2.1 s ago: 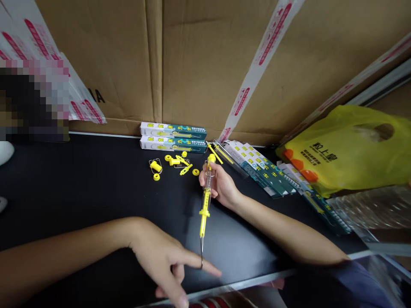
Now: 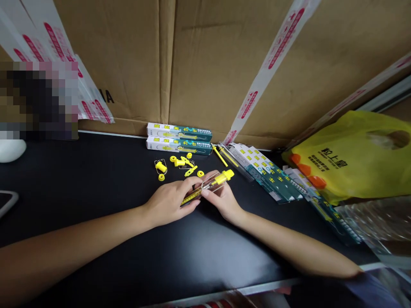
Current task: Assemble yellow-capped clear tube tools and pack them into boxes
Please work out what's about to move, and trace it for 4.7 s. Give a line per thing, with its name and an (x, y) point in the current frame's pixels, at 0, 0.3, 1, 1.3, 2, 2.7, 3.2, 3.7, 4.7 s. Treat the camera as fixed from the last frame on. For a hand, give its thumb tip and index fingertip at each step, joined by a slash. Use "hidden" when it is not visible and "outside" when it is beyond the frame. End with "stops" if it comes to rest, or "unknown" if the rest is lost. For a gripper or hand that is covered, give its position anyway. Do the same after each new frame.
yellow-capped clear tube spring scale: (205, 187) (205, 184) (203, 178) (204, 182) (196, 170) (190, 163) (194, 175) (207, 209) (189, 166)
white and teal product box: (270, 175) (270, 175) (257, 156) (253, 156) (268, 168) (237, 198) (241, 206) (233, 223) (231, 195)
left hand: (197, 201)/(201, 185) (196, 197)/(207, 181) (192, 188)/(201, 175) (193, 192)/(203, 179) (190, 181)/(194, 167) (187, 177)/(188, 166) (194, 188)/(186, 186) (194, 214)/(193, 209) (190, 179)/(189, 178)
right hand: (202, 190)/(205, 183) (214, 186)/(212, 168) (256, 155)/(261, 154) (246, 154)/(255, 154) (249, 157)/(257, 148) (206, 199)/(207, 192) (197, 211)/(190, 196) (211, 220)/(201, 211) (204, 198)/(204, 186)

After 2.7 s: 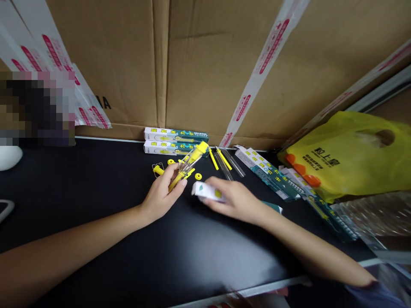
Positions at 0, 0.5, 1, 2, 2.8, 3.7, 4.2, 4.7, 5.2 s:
yellow-capped clear tube spring scale: (187, 166) (192, 177) (205, 211) (187, 169) (195, 180) (201, 191) (193, 178) (192, 185) (192, 181)
white and teal product box: (234, 199) (239, 207) (231, 224) (229, 196) (230, 194) (231, 206) (244, 183) (245, 188) (247, 186)
left hand: (185, 180)/(185, 169) (192, 191)/(184, 189) (193, 216)/(192, 211) (188, 182)/(187, 181) (195, 194)/(198, 176) (200, 204)/(196, 193) (190, 184)/(190, 178) (190, 190)/(188, 186) (188, 187)/(188, 181)
right hand: (204, 201)/(205, 194) (195, 214)/(189, 198) (209, 222)/(200, 213) (202, 200)/(202, 188) (205, 196)/(204, 182) (199, 209)/(206, 202) (214, 181)/(219, 173) (214, 189)/(214, 180) (215, 185)/(217, 177)

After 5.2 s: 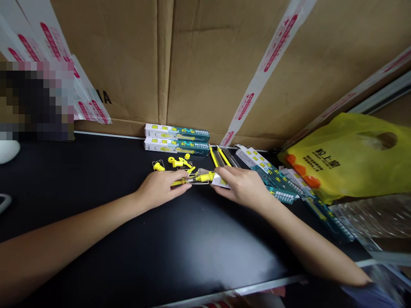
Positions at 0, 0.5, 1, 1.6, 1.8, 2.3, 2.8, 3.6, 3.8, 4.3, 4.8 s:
yellow-capped clear tube spring scale: (193, 180) (194, 182) (195, 196) (199, 187) (200, 185) (199, 206) (200, 201) (203, 199) (203, 198) (201, 206) (202, 203)
white and teal product box: (247, 186) (245, 190) (240, 200) (240, 200) (240, 198) (240, 212) (241, 206) stops
left hand: (188, 185)/(188, 179) (189, 188)/(195, 170) (193, 201)/(198, 187) (188, 178)/(186, 180) (190, 180)/(182, 185) (203, 214)/(192, 205) (198, 198)/(197, 197) (196, 195)/(195, 195) (192, 190)/(193, 189) (191, 195)/(197, 195) (192, 187)/(199, 190)
right hand: (216, 184)/(218, 176) (211, 189)/(212, 179) (203, 204)/(205, 194) (207, 195)/(201, 183) (209, 194)/(202, 180) (199, 214)/(198, 198) (201, 207)/(205, 186) (200, 207)/(207, 196) (200, 206)/(208, 194) (198, 214)/(205, 200) (200, 212)/(205, 199)

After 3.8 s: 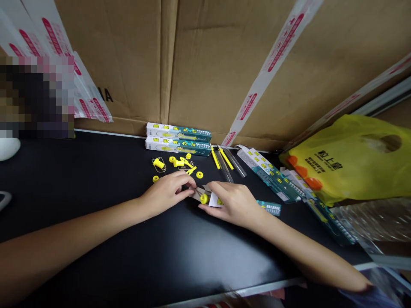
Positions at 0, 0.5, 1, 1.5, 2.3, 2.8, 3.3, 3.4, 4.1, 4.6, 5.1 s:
yellow-capped clear tube spring scale: (204, 198) (202, 206) (203, 203) (204, 202) (204, 200) (204, 201) (206, 205) (206, 205) hidden hidden hidden
left hand: (193, 190)/(194, 190) (192, 195)/(198, 195) (193, 187)/(200, 190) (191, 185)/(196, 187) (200, 198)/(200, 200) (201, 197)/(199, 202) (203, 201)/(201, 205) (204, 202)/(202, 206) (202, 201)/(200, 203) (200, 207)/(194, 212) (200, 200)/(192, 204)
right hand: (201, 206)/(209, 195) (199, 215)/(206, 201) (201, 212)/(206, 199) (201, 208)/(209, 197) (201, 206)/(209, 198) (200, 207)/(208, 198) (199, 209)/(207, 200) (199, 210)/(207, 202) (198, 212)/(206, 202) (196, 214)/(206, 205) (203, 204)/(204, 201)

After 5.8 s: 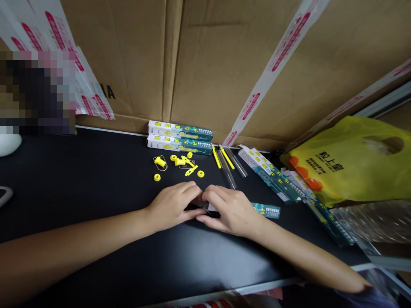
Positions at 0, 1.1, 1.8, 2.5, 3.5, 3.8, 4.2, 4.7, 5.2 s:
left hand: (205, 211)/(196, 204) (198, 203)/(197, 200) (196, 196)/(193, 195) (199, 204)/(196, 197) (206, 207)/(191, 209) (205, 209)/(192, 209) (205, 205)/(194, 209) (206, 205)/(192, 210) (208, 217)/(200, 216)
right hand: (198, 216)/(203, 205) (200, 210)/(203, 207) (201, 208)/(201, 201) (200, 211)/(203, 205) (202, 211)/(204, 199) (201, 211)/(196, 197) (201, 211)/(195, 194) (195, 216)/(189, 188) (197, 219)/(187, 195)

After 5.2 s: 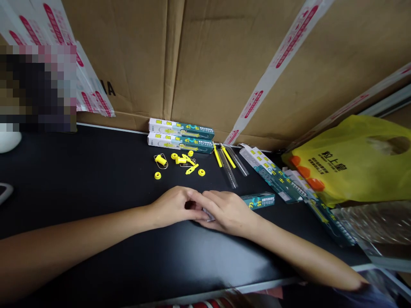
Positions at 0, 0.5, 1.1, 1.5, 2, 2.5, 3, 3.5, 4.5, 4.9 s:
white and teal product box: (239, 204) (238, 205) (240, 205) (238, 202) (215, 184) (212, 181) (214, 177) (212, 180) (213, 183) (228, 157)
left hand: (209, 216)/(200, 214) (207, 215)/(199, 217) (209, 216)/(199, 212) (208, 212)/(203, 190) (187, 173)/(188, 163) (184, 167)/(183, 161) (188, 171)/(187, 151) (185, 169)/(186, 153) (187, 169)/(191, 163) (186, 169)/(184, 147)
right hand: (198, 217)/(188, 193) (197, 217)/(186, 193) (197, 217)/(190, 185) (200, 207)/(197, 177) (208, 189)/(204, 167) (207, 186)/(207, 173) (209, 183)/(211, 172) (208, 185)/(209, 174) (209, 190)/(208, 177) (222, 171)/(225, 155)

